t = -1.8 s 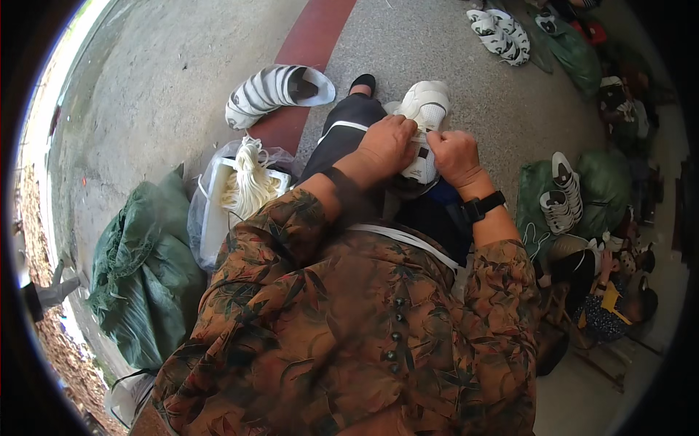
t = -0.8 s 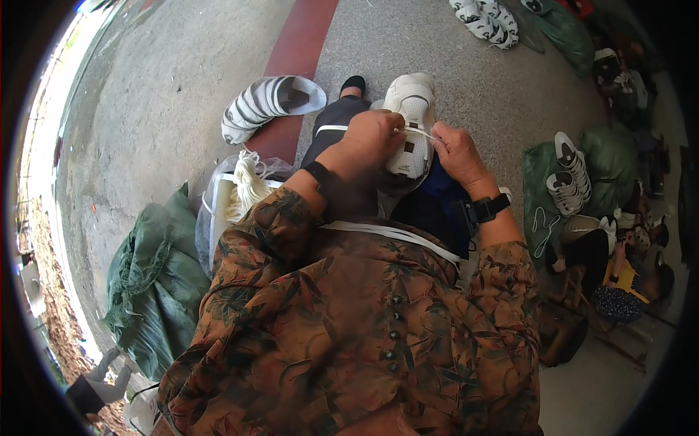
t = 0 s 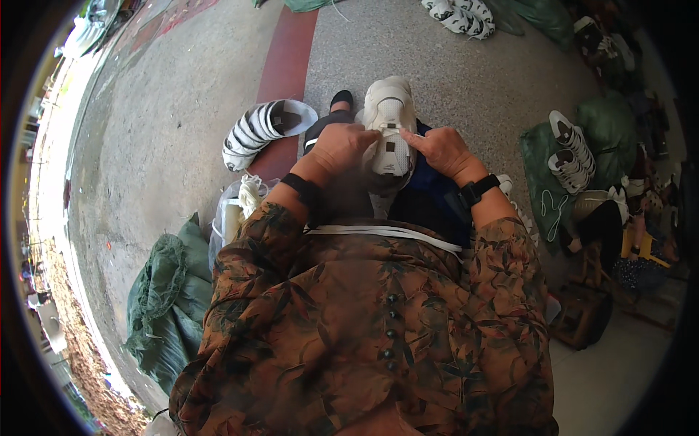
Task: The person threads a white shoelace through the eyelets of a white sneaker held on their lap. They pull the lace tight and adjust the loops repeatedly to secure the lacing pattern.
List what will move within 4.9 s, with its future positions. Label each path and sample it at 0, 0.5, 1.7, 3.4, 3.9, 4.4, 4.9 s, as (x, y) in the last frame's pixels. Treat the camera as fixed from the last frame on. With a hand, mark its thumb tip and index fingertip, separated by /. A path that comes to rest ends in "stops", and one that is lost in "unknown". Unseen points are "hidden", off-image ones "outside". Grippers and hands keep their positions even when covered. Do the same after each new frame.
white shoelace: (390, 131) (390, 130) (387, 129) (388, 126) (379, 126) (369, 120) (383, 125)
left hand: (365, 146)/(375, 138) (286, 140)/(290, 137) (255, 190)/(256, 193) (372, 130)/(368, 134) (374, 128)/(369, 129) (375, 143)/(372, 143) (368, 137)/(367, 135)
right hand: (423, 141)/(403, 132) (487, 169)/(487, 171) (507, 227)/(510, 229) (410, 140)/(411, 134) (405, 138)/(405, 135) (387, 137)/(387, 137) (390, 136)/(391, 136)

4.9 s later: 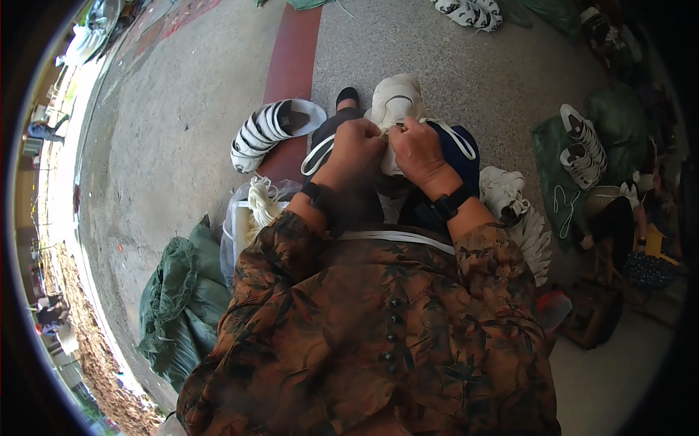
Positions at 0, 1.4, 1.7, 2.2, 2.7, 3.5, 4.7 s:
left hand: (378, 138)/(377, 136) (401, 155)/(403, 147) (407, 152)/(407, 146) (323, 154)/(321, 155) (254, 179)/(256, 177) (383, 135)/(380, 133) (341, 140)/(334, 135)
right hand: (401, 136)/(401, 136) (421, 144)/(428, 142) (417, 147)/(418, 132) (427, 151)/(442, 157) (494, 180)/(495, 171) (416, 125)/(415, 130) (482, 160)/(487, 153)

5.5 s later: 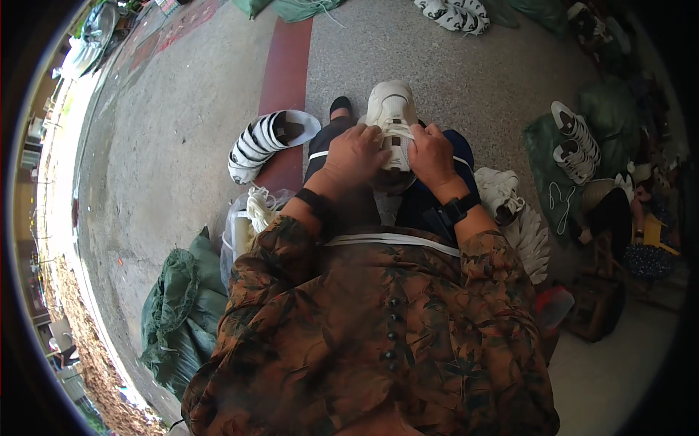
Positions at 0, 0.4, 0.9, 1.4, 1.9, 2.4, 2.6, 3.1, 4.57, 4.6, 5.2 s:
left hand: (383, 149)/(380, 133) (340, 145)/(340, 146) (223, 206)/(223, 207) (259, 201)/(257, 209) (370, 137)/(362, 144) (369, 139)/(360, 143) (373, 137)/(370, 140) (381, 131)/(377, 132) (406, 155)/(408, 146) (404, 155)/(407, 146) (413, 145)/(407, 143)
right hand: (414, 140)/(415, 132) (442, 144)/(439, 142) (543, 199)/(541, 198) (505, 189)/(507, 194) (416, 131)/(414, 129) (413, 130)/(419, 132) (410, 130)/(415, 132) (415, 142)/(417, 135) (420, 146)/(424, 148) (418, 144)/(422, 146) (413, 137)/(416, 139)

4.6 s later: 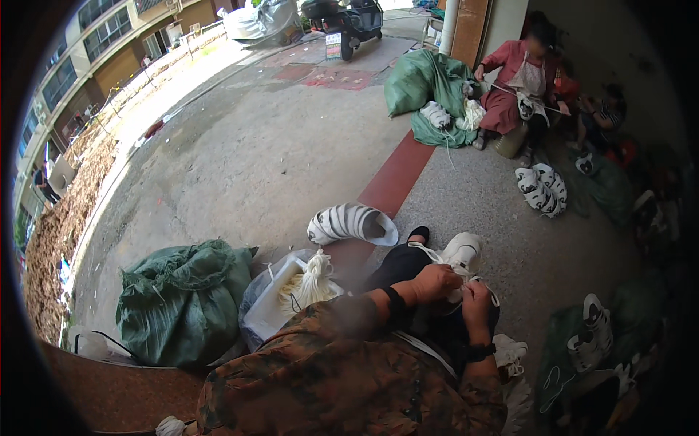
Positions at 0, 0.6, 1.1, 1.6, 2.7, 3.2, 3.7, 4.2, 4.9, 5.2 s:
left hand: (453, 291)/(459, 285) (461, 287)/(458, 284) (447, 286)/(450, 286) (450, 281)/(455, 273) (438, 280)/(437, 277) (439, 278)/(439, 278) (445, 278)/(445, 276) (441, 275)/(440, 276) (449, 281)/(451, 278) (449, 283)/(450, 281)

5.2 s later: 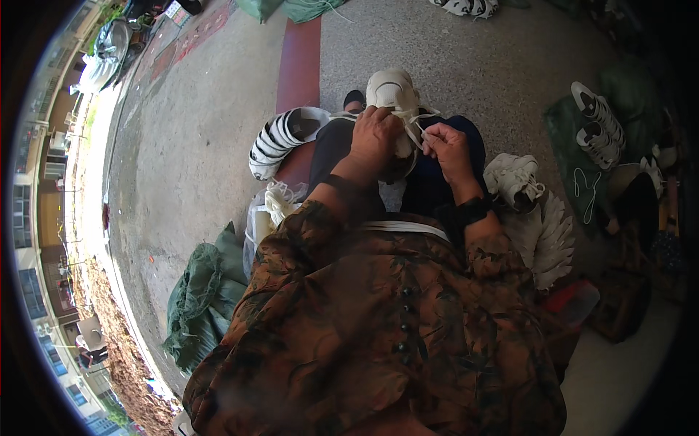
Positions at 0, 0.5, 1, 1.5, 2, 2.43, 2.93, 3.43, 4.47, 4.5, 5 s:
white sneaker: (394, 120) (395, 119) (395, 123) (401, 127) (400, 127) (406, 131) (410, 128) stops
white shoelace: (405, 117) (414, 121) (391, 121) (385, 121) (385, 120) (401, 118) (397, 115) (391, 115) (391, 119) stops
left hand: (397, 136)/(397, 133) (401, 129)/(401, 125) (395, 155)/(395, 154) (397, 164)/(397, 158) (395, 161)/(396, 157) (391, 100)/(393, 102) (378, 99)/(381, 101) (373, 114)/(372, 112) (373, 150)/(385, 128) (373, 149)/(385, 126) (390, 138)/(388, 130)
right hand: (425, 135)/(423, 138) (425, 135)/(423, 138) (405, 139)/(406, 138) (409, 140)/(413, 140) (403, 134)/(406, 139) (412, 136)/(412, 135) (405, 130)/(404, 131) (400, 136)/(403, 136) (405, 132)/(404, 129) stops

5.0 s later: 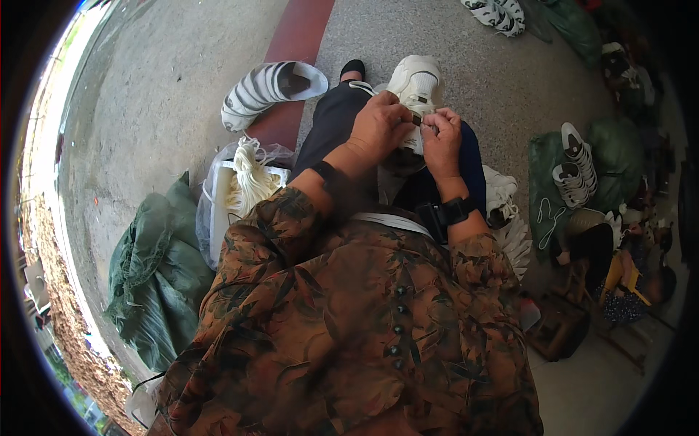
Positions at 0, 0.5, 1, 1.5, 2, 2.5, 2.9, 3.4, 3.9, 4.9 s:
left hand: (408, 127)/(408, 119) (408, 98)/(409, 104) (216, 119)/(218, 121) (395, 105)/(388, 105) (403, 106)/(405, 102) (394, 102)/(390, 105) (399, 113)/(385, 104) (365, 114)/(360, 104) (381, 116)/(380, 106) (401, 114)/(400, 113)
right hand: (422, 127)/(424, 122) (428, 115)/(432, 115) (522, 194)/(525, 194) (435, 118)/(438, 118) (432, 108)/(428, 115) (440, 122)/(439, 127) (436, 130)/(438, 135) (481, 165)/(482, 163) (433, 132)/(438, 117) (430, 116)/(434, 116)

